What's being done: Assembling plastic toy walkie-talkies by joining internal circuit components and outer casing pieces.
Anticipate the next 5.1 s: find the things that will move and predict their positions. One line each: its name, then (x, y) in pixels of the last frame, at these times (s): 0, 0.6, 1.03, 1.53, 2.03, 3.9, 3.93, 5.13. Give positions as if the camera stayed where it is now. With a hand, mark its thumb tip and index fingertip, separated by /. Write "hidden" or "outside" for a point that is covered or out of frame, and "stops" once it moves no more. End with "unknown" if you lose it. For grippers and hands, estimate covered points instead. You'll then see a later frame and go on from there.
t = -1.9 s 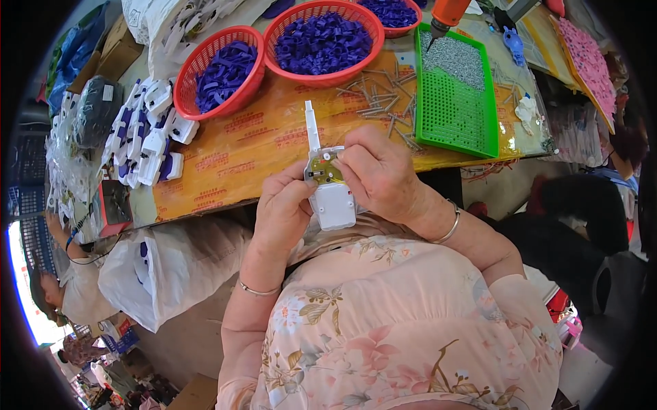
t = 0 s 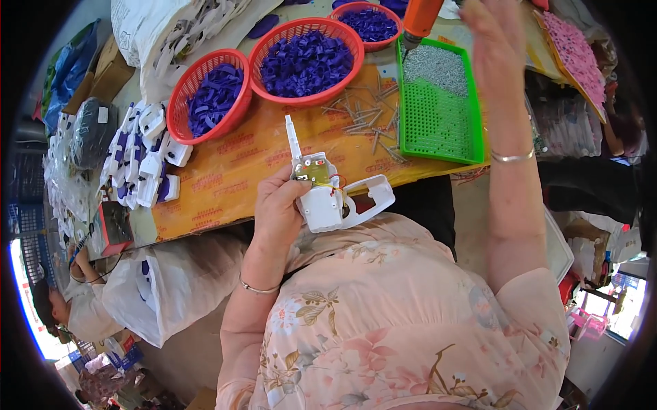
white casing half with circuit board: (316, 189) (309, 178) (325, 175) (326, 175) (327, 176) (333, 177) (333, 177) (332, 186)
white casing half with speaker: (361, 202) (349, 196) (362, 195) (366, 196) (368, 197) (364, 210) stops
orange electric screwdriver: (422, 15) (479, 32) (495, 63) (488, 79) (486, 79) (403, 90) (403, 91) hidden
left hand: (307, 187)/(321, 161) (298, 176)/(311, 153) (312, 169)/(327, 150) (314, 170)/(328, 151) (314, 170)/(330, 150) (326, 157)/(337, 146) (326, 156)/(336, 146) (325, 188)/(337, 153)
right hand: (532, 27)/outside (461, 60)/(435, 22) (456, 85)/(459, 70) (444, 91)/(455, 82) (443, 93)/(454, 84) (306, 150)/(332, 119) (307, 150)/(333, 119) (348, 169)/(344, 153)

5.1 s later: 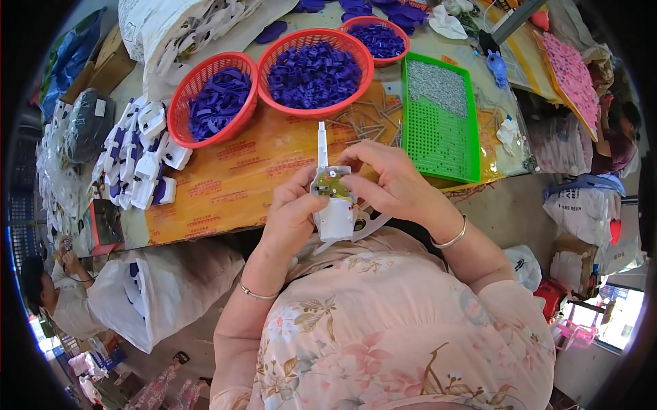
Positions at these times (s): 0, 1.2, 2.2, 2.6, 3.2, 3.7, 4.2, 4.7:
white casing half with circuit board: (334, 200) (334, 219) (337, 222) (336, 222) (336, 221) (336, 219) (336, 215) (309, 197)
white casing half with speaker: (363, 222) hidden hidden hidden hidden hidden (361, 232) (349, 220)
left hand: (327, 201)/(339, 167) (318, 194)/(317, 187) (319, 198)/(321, 191) (320, 200)/(323, 186) (318, 202)/(315, 201) (315, 204)/(308, 205) (315, 211)/(308, 182) (309, 203)/(307, 171)
right hand: (350, 184)/(347, 168) (340, 202)/(328, 192) (343, 208)/(333, 198) (343, 205)/(333, 195) (339, 202)/(330, 191) (340, 201)/(330, 192) (344, 198)/(338, 189) (335, 183)/(329, 149)

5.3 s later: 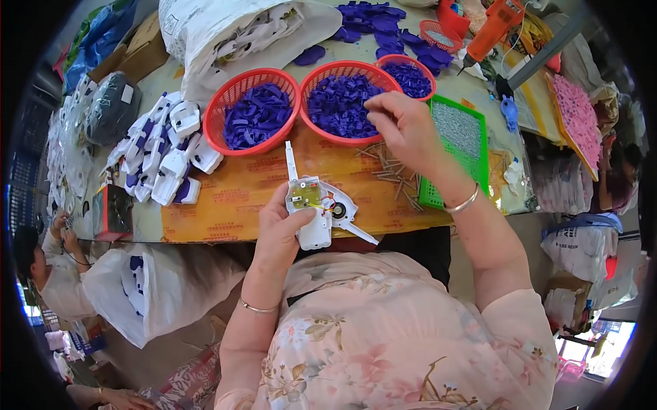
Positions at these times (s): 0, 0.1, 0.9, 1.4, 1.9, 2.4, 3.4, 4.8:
white casing half with circuit board: (309, 211) (312, 216) (322, 231) (325, 238) (329, 241) (342, 250) (347, 251) (346, 256)
white casing half with speaker: (337, 208) (339, 209) (348, 219) (352, 219) (355, 222) (370, 240) stops
thin metal antenna spring: hidden hidden hidden hidden (375, 183) (344, 208) (344, 199) (339, 211)
left hand: (314, 213)/(313, 181) (314, 214)/(314, 183) (320, 220)/(327, 195) (323, 228)/(329, 200) (319, 211)/(336, 204) (327, 217)/(345, 207) (330, 220)/(349, 211) (337, 214)/(350, 213)
right hand: (375, 117)/(374, 108) (379, 109)/(375, 101) (410, 191)/(408, 190) (393, 183)/(396, 183) (384, 189)/(382, 185) (351, 217)/(343, 214) (345, 206)/(349, 202) (340, 205)/(346, 203)

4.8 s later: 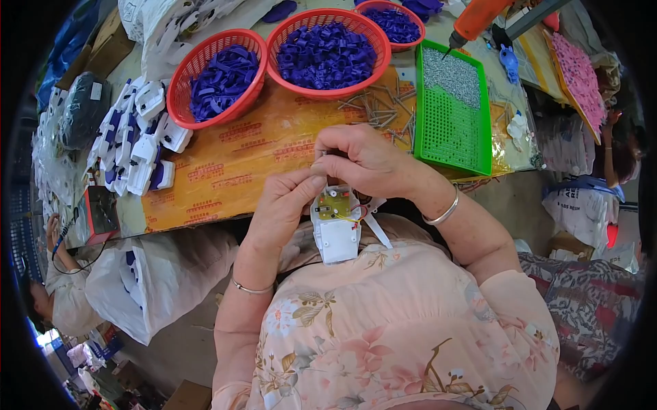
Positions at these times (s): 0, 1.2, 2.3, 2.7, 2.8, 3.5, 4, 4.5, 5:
white casing half with speaker: (365, 203) (362, 200) (352, 197) (359, 189) (345, 193) (344, 191) (348, 194) stops
orange electric screwdriver: (477, 17) (477, 17) (477, 17) (477, 17) outside (497, 45) (521, 74) (513, 101) (509, 103)
thin metal antenna spring: (323, 172) (319, 177) (313, 186) hidden hidden hidden hidden hidden hidden
left hand: (322, 177)/(336, 174) (315, 180)/(326, 182) (311, 189)/(323, 190) (311, 183)/(321, 185) (306, 186)/(316, 186) (297, 183)/(312, 182) (299, 184)/(313, 185) stops
right hand: (323, 166)/(331, 163) (313, 174)/(320, 173) outside outside outside (457, 87)/(444, 45) (479, 100)/(479, 86) (473, 103)/(478, 101) (468, 104)/(475, 107)

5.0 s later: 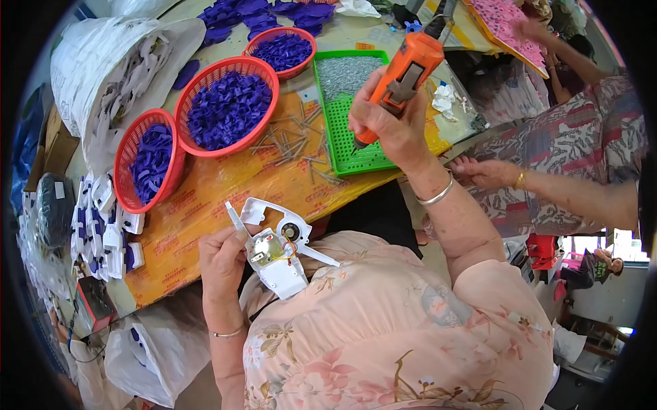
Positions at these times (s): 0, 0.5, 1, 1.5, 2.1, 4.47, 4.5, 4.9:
white casing half with circuit board: (276, 262) (279, 261) (283, 261) (281, 261) (282, 261) (230, 233) (233, 233) (228, 229)
white casing half with speaker: (288, 229) (289, 226) (300, 236) hidden hidden (241, 199) stops
orange electric screwdriver: (400, 84) (415, 83) (297, 168) (273, 165) (265, 174) (357, 47) stops
left hand: (241, 233)/(256, 231) (245, 231)/(260, 227) (251, 227)/(264, 234) (251, 223)/(260, 240) (256, 220)/(266, 238) (218, 224)/(217, 202) stops
right hand: (352, 106)/(367, 104) (345, 119)/(353, 110) (243, 297)/(207, 219) (226, 278)/(215, 195) (210, 266)/(214, 199) (241, 182)/(226, 179) (241, 183)/(228, 178) (250, 238)/(233, 192)

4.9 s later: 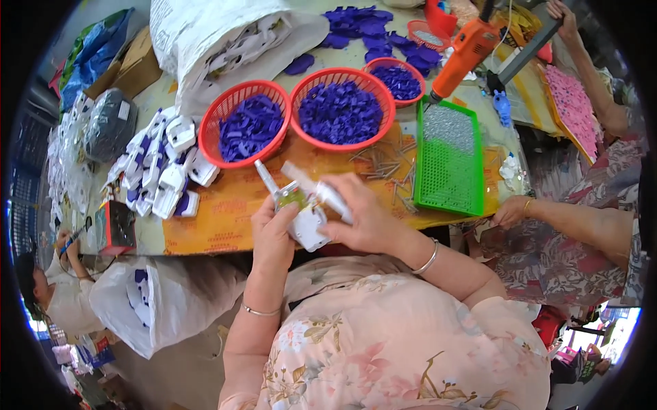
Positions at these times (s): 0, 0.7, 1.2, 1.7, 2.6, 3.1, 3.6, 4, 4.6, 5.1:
white casing half with circuit board: (303, 216) (305, 222) (306, 219) (318, 221) (319, 224) (315, 224) (321, 218) (313, 202) (309, 208) (314, 206)
white casing half with speaker: (331, 198) (340, 217) (344, 216) (360, 219) (361, 220) (355, 221) (346, 204) (320, 234) (335, 222) (334, 233)
small purple plastic button: hidden hidden hidden (321, 190) (320, 193) (313, 188) (310, 184) (307, 180) (301, 184) (301, 186)
left hand: (296, 204)/(298, 188) (300, 206)/(302, 194) (306, 209)/(306, 190) (320, 210)/(323, 193) (320, 212)/(325, 198) (316, 211)/(319, 193) (311, 206)/(312, 187) (313, 206)/(315, 189) (317, 212)/(311, 189) (313, 203)/(314, 194)
right hand: (324, 231)/(324, 186) (315, 127)/(309, 120) (325, 122)/(317, 111) (321, 184)/(317, 184) (324, 188)/(318, 186) (342, 205)/(333, 163) (358, 243)/(341, 199) (335, 257)/(322, 208) (343, 244)/(338, 197) (342, 252)/(333, 206)

